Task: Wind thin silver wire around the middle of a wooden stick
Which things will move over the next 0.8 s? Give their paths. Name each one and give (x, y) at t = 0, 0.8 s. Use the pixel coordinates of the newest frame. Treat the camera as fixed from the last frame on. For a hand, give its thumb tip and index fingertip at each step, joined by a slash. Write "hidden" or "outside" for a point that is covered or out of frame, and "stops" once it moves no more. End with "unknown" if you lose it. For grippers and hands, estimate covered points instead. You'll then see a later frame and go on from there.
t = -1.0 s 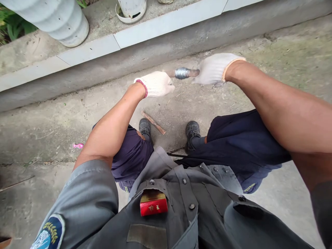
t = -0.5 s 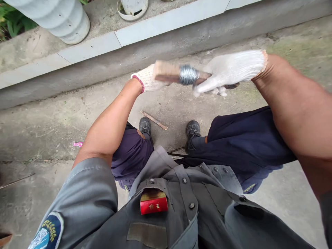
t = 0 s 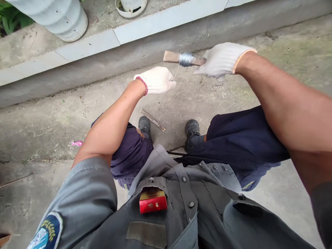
wooden stick wound with silver wire: (186, 59) (183, 86)
right hand: (194, 74)/(208, 74) (195, 91)/(205, 89)

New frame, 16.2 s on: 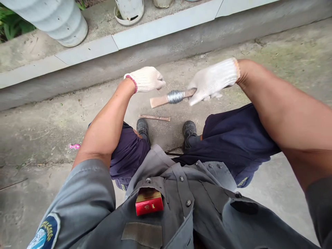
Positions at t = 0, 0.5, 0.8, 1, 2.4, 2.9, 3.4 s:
wooden stick wound with silver wire: (175, 97) (174, 58) (176, 53) (174, 101) (176, 58) (174, 101) (177, 45)
right hand: (188, 105)/(197, 100) (183, 77)/(193, 77) (182, 82)/(195, 80) (188, 107)/(199, 102) (185, 76)/(196, 78) (188, 106)/(197, 101) (185, 69)/(194, 72)

